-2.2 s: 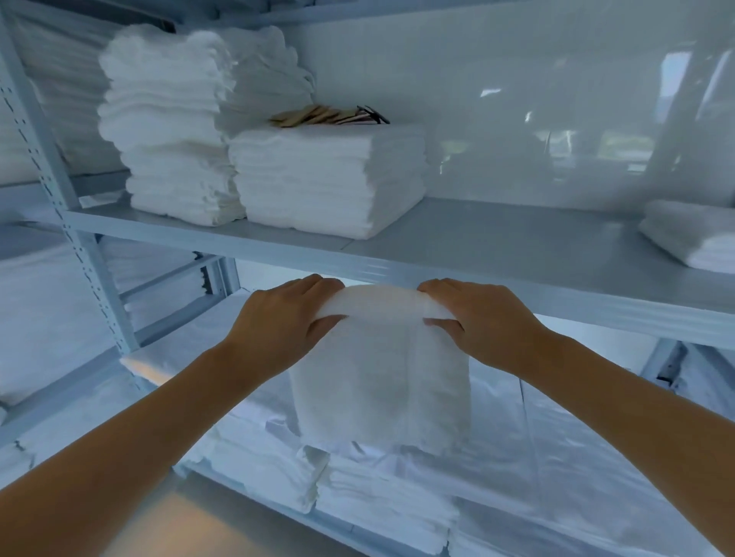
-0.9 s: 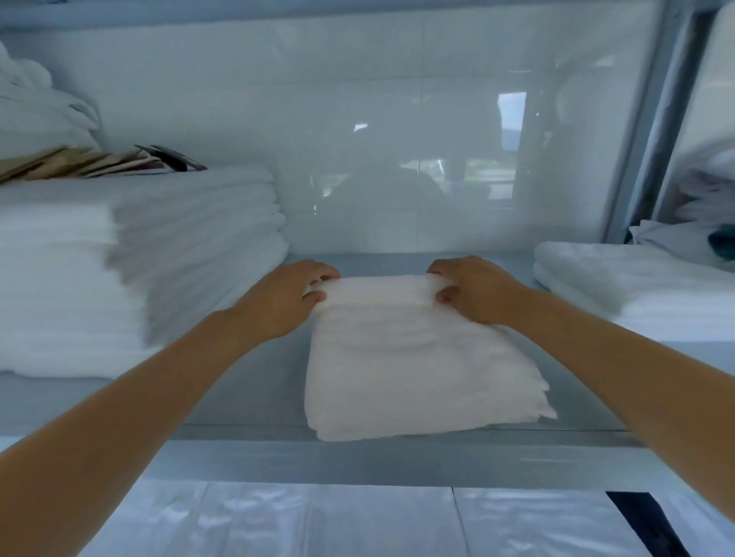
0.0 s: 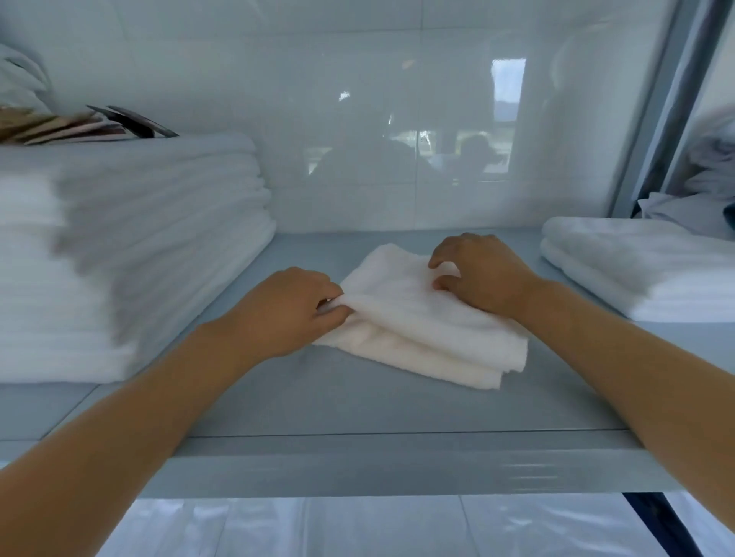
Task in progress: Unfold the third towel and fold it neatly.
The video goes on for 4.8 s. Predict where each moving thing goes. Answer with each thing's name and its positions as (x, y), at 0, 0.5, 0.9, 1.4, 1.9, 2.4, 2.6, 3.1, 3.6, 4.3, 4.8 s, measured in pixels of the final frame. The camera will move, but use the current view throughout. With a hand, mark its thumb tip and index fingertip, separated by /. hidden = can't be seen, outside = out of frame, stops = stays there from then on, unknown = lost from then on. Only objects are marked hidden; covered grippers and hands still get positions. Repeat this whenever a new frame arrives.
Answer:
white towel: (416, 316) (426, 305) (425, 313) (411, 317) (400, 318) (409, 314) (419, 313) (574, 236) (682, 210) (661, 243) (686, 263)
small stack of folded white towels: (643, 266) (643, 266) (643, 266) (643, 266) (643, 266) (643, 266) (643, 266) (643, 266) (643, 266) (681, 299) (704, 330)
left hand: (347, 306)/(320, 321) (348, 328)/(386, 303) (366, 337)/(403, 310) (337, 365)/(369, 325) (368, 325)/(361, 295) (373, 301)/(353, 276) (374, 299)/(359, 268) (533, 209)/(507, 174) (641, 193)/(606, 168) (666, 228)/(597, 231) (685, 261)/(605, 248)
right hand: (433, 279)/(431, 265) (446, 343)/(422, 304) (490, 347)/(456, 319) (507, 357)/(448, 316) (409, 298)/(413, 277) (446, 293)/(480, 285) (458, 297)/(482, 273) (632, 197)/(640, 157) outside (691, 226)/(688, 233) (731, 251)/(707, 256)

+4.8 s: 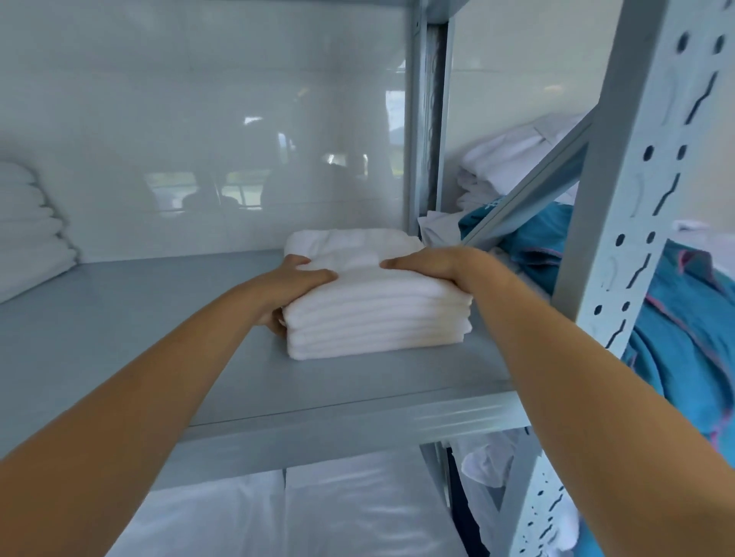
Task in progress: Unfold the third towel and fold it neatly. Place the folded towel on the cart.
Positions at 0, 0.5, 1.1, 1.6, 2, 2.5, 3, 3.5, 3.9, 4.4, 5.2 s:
white towel: (365, 273) (323, 339) (404, 546) hidden hidden hidden outside outside outside outside outside
small stack of folded white towels: (377, 328) (337, 420) outside hidden hidden hidden outside outside outside outside outside
left hand: (340, 272)/(311, 264) (276, 328)/(250, 290) outside/(283, 433) unknown
right hand: (378, 262)/(405, 266) (347, 326)/(377, 302) outside/(597, 428) unknown

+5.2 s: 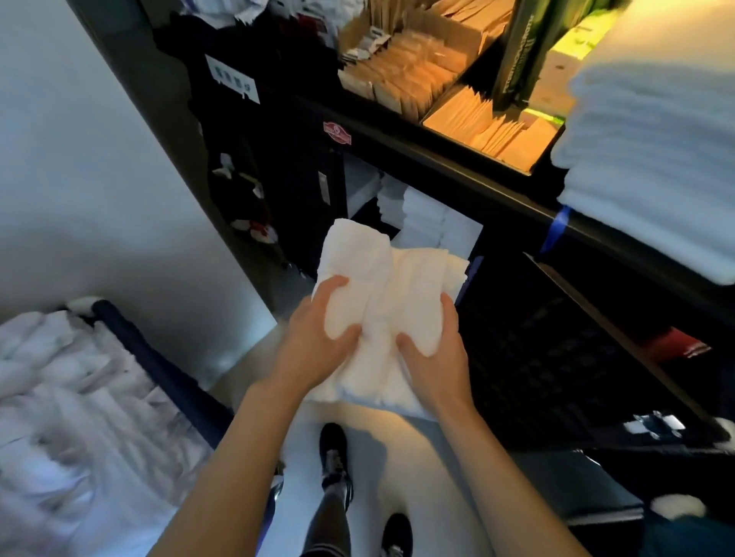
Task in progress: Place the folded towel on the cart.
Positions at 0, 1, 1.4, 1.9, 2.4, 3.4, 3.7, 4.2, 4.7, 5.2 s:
white towel: (385, 316) (352, 225) (323, 238) (235, 241) (203, 226) (289, 177) (302, 162) (308, 161) (299, 152) (302, 155)
small stack of folded white towels: (370, 396) (340, 287) (326, 306) (259, 310) (233, 293) (304, 240) (311, 216) (317, 203) (310, 193) (313, 195)
black cart door: (308, 195) (319, 189) (286, 202) (224, 192) (195, 197) stops
left hand: (359, 321)/(345, 275) (338, 234)/(339, 205) (312, 257)/(300, 228) (228, 269)/(204, 245) (199, 254)/(173, 236) (281, 199)/(265, 175) (296, 168)/(289, 145) (294, 155)/(285, 143) (285, 149)/(277, 145) (290, 154)/(273, 141)
right hand: (403, 334)/(444, 292) (364, 251)/(397, 234) (343, 266)/(369, 240) (264, 261)/(282, 230) (235, 243)/(249, 212) (317, 202)/(336, 179) (327, 178)/(354, 165) (331, 171)/(355, 172) (318, 169)/(356, 173) (331, 176)/(365, 172)

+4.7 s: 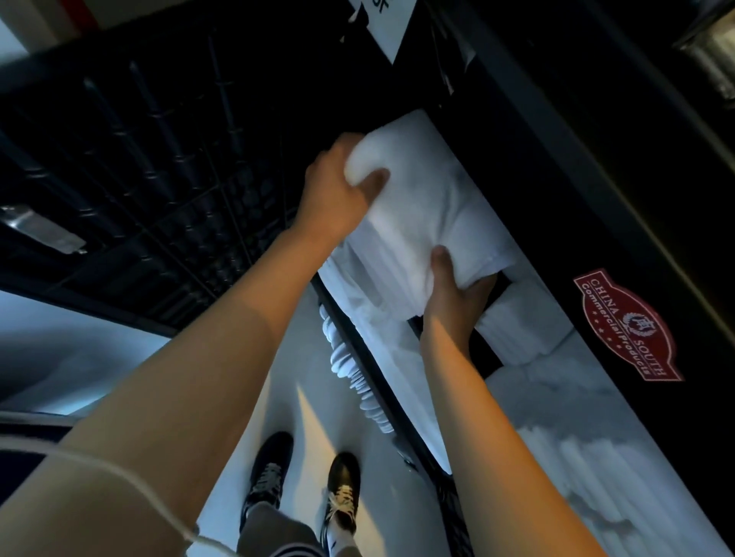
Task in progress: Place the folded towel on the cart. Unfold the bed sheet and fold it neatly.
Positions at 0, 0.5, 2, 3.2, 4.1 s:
white towel: (423, 209) (421, 209) (404, 247) (404, 247) hidden
small stack of folded white towels: (393, 266) (394, 266) (365, 259) (365, 259) hidden
left hand: (387, 170)/(371, 146) (389, 179)/(364, 129) outside unknown
right hand: (437, 247)/(490, 259) (449, 259)/(509, 272) (127, 313)/(168, 177) unknown

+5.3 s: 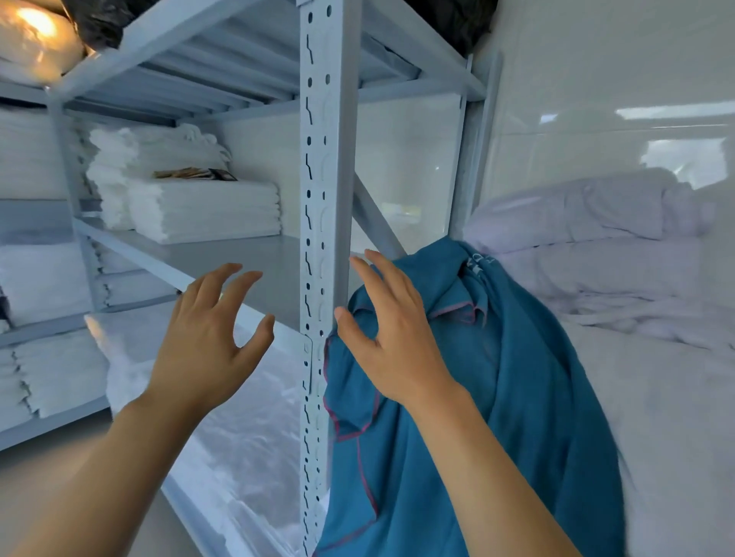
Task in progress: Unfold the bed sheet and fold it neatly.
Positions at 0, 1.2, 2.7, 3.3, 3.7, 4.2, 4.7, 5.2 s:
left hand: (268, 317)/(255, 276) (122, 270)/(123, 249) (68, 235)/(74, 223) (52, 239)/(55, 229) (54, 244)/(57, 237) (48, 253)/(55, 250) (56, 259)/(65, 256) (82, 266)/(88, 261)
right hand: (341, 306)/(354, 257) (179, 262)/(195, 238) (93, 237)/(110, 223) (78, 240)/(91, 228) (75, 249)/(86, 238) (73, 262)/(87, 254) (77, 263)/(95, 259) (101, 267)/(120, 266)

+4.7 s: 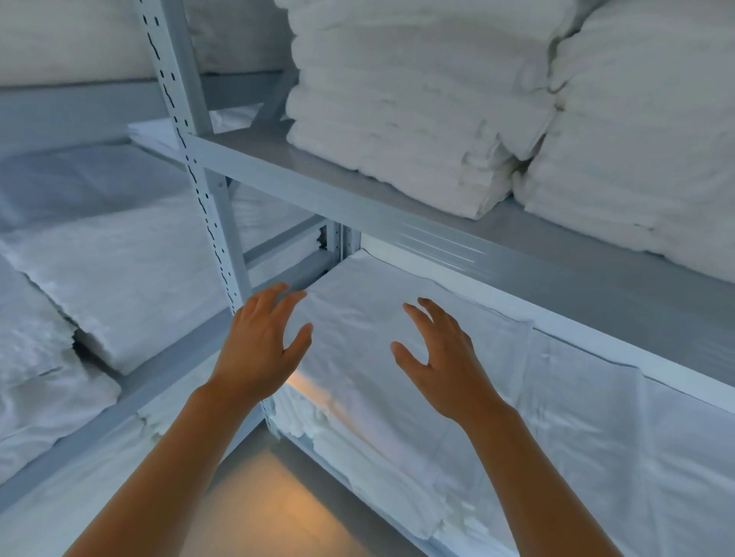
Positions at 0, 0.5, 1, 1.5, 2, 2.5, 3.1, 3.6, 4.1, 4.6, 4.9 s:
white bed sheet: (528, 408) (528, 408) (528, 408) (528, 408) (457, 405) (422, 391) (404, 368) (418, 363) (424, 367) (446, 379) (493, 406)
left hand: (309, 323)/(302, 295) (338, 311)/(330, 284) (323, 313)/(323, 287) (318, 352)/(328, 333) (317, 361)/(326, 344) (295, 359)/(300, 343) (256, 339)/(245, 333) (259, 335)/(257, 332) (264, 346)/(260, 350) (267, 336)/(269, 334) (316, 338)/(316, 331)
right hand: (396, 341)/(406, 304) (406, 316)/(417, 293) (372, 324)/(391, 310) (356, 365)/(377, 356) (355, 369)/(371, 356) (354, 379)/(369, 365) (268, 316)/(279, 305) (280, 302)/(301, 294) (286, 313)/(303, 302) (315, 295)/(312, 293) (351, 287)/(349, 284)

